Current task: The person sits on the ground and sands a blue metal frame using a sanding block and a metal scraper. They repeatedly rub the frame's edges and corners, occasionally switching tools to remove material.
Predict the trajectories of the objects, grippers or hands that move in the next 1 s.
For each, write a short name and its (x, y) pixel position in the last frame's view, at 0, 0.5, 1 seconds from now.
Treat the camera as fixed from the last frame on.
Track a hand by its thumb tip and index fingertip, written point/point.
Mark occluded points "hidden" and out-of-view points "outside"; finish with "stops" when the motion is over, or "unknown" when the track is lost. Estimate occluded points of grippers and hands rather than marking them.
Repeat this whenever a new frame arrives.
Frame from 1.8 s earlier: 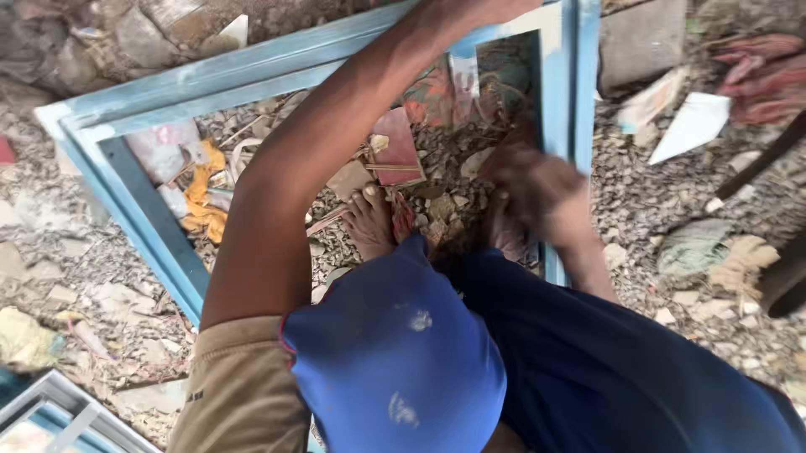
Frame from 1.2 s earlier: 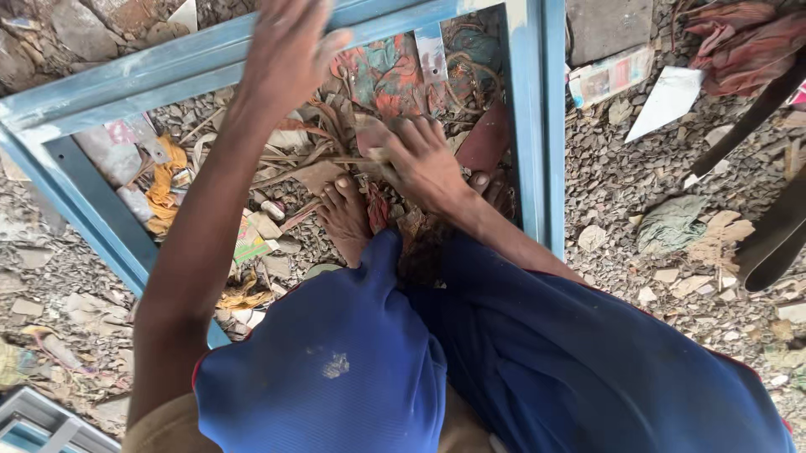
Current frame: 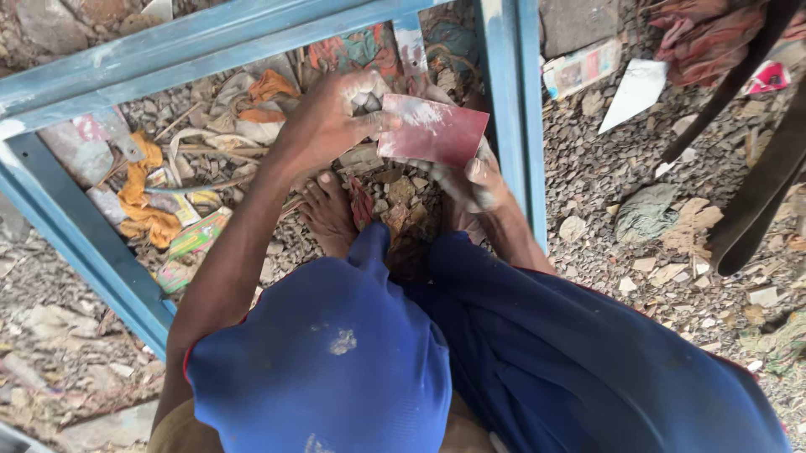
red sandpaper piece: (432, 131) (463, 89) (493, 49)
left hand: (397, 127)/(385, 103) (475, 159)/(488, 132) unknown
right hand: (482, 167)/(444, 108) (508, 174)/(543, 112) (485, 63)/(516, 10)

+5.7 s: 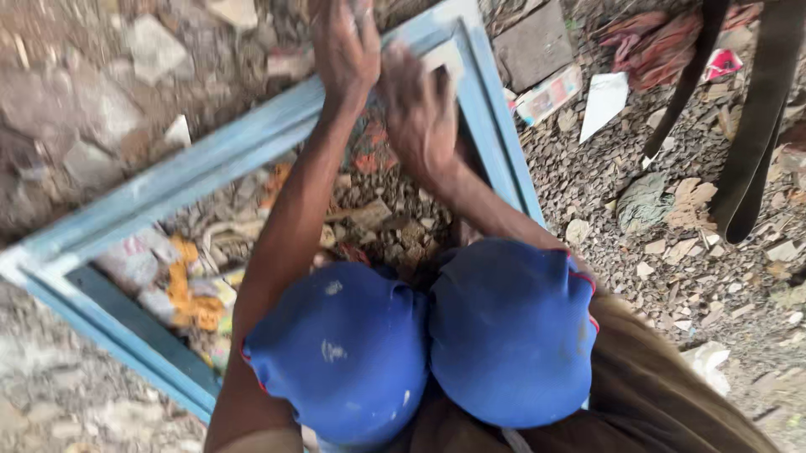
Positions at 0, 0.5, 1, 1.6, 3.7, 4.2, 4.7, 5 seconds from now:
red sandpaper piece: hidden (403, 54) (420, 48) (424, 43) (443, 91) (443, 106) (434, 83) (450, 100)
right hand: (410, 83)/(412, 35) (436, 73)/(434, 28) (429, 84)/(443, 32) (431, 75)/(445, 26) (457, 112)/(457, 64) (459, 115)/(455, 68) (462, 105)/(455, 67) (466, 119)/(467, 73)

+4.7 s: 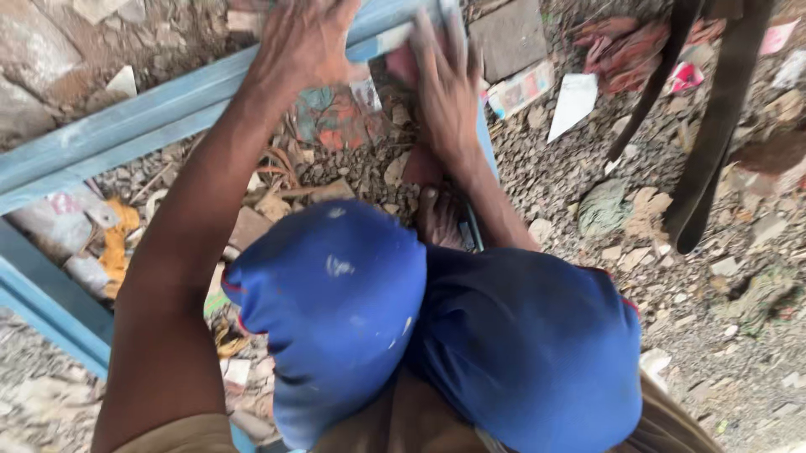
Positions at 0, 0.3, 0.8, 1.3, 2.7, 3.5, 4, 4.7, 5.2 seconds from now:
red sandpaper piece: (404, 64) (419, 83) (415, 63) (431, 104) (378, 66) (341, 90) (381, 62) (378, 69) (328, 88)
left hand: (362, 73)/outside (363, 74)/outside (365, 71)/outside (367, 70)/outside outside outside outside outside outside
right hand: (432, 91)/(426, 49) (434, 105)/(437, 56) (429, 92)/(430, 45) (436, 99)/(435, 50) (395, 88)/(385, 33) (388, 95)/(379, 51) (392, 99)/(392, 51) (379, 93)/(380, 44) (337, 140)/(361, 57)

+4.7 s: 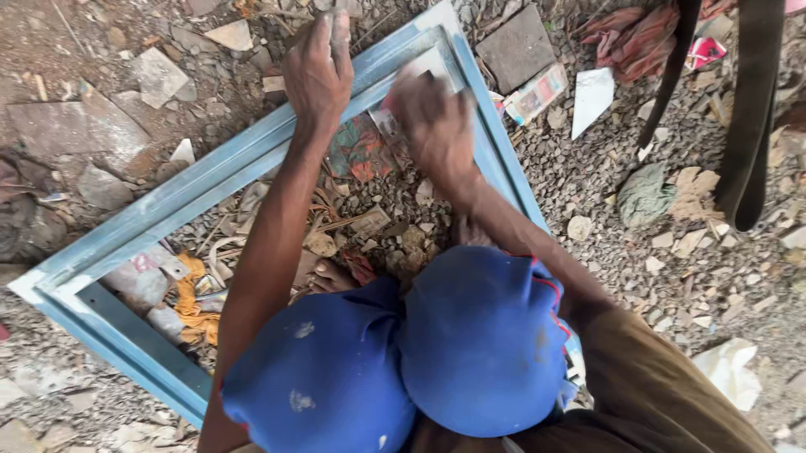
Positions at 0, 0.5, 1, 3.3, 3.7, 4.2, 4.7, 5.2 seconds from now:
red sandpaper piece: (398, 98) (356, 123) (384, 85) (362, 203) (420, 166) (522, 100) (660, 11) (342, 162)
left hand: (343, 19)/(339, 13) (319, 22)/outside (280, 15)/(299, 17) unknown
right hand: (402, 120)/(397, 75) (369, 169)/(382, 90) (373, 138)/(410, 73) (392, 184)/(361, 163) (525, 150)/(542, 112) (507, 131)/(501, 109) (648, 51)/(635, 33) (440, 258)/(426, 250)

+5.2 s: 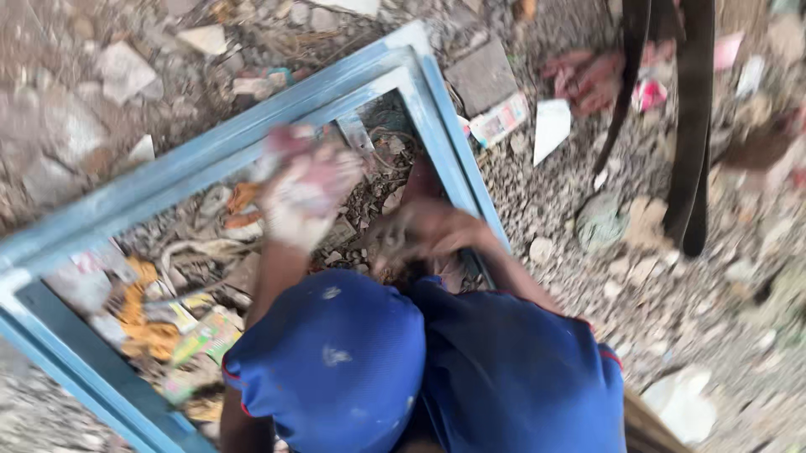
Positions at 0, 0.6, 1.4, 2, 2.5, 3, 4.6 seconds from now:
red sandpaper piece: (309, 170) (156, 259) (417, 90) (411, 74) (410, 78) (422, 369) (430, 371)
flat metal scraper: (552, 128) (552, 118) (458, 191) (498, 366) (487, 382) outside hidden
left hand: (297, 167)/(316, 145) (174, 263)/(164, 239) (423, 85)/(434, 61) (416, 72)/(417, 46) (428, 98)/(419, 57) (440, 384)/(456, 356) (518, 325)/(546, 283)
right hand: (403, 270)/(390, 262) (533, 137)/(566, 103) (436, 198)/(427, 152) (462, 355)/(469, 337) (467, 376)/(453, 341) outside/(480, 404) outside

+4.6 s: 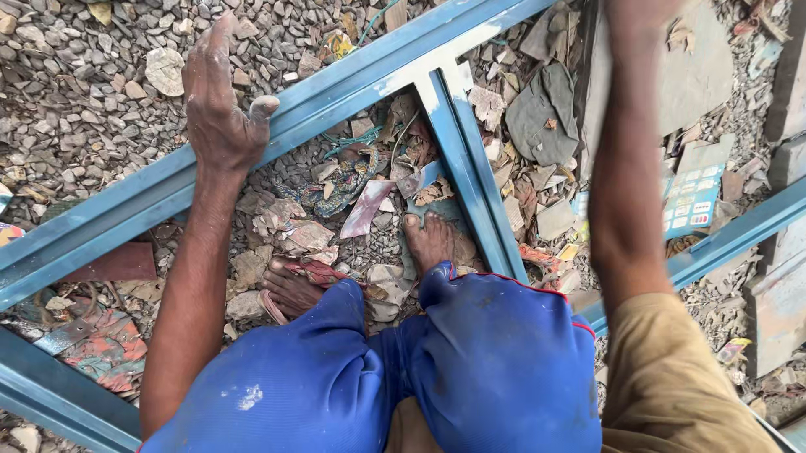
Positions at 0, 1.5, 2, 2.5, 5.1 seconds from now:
flat metal scraper: hidden (430, 76) hidden hidden (528, 87)
left hand: (271, 102)/(219, 20) (255, 100)/(229, 38) (268, 110)/(247, 49) (260, 116)/(249, 49) (313, 64)/(291, 50)
right hand: outside (398, 79)/(407, 54) (500, 21)/(504, 19) outside/(530, 6) (513, 93)/(516, 86)

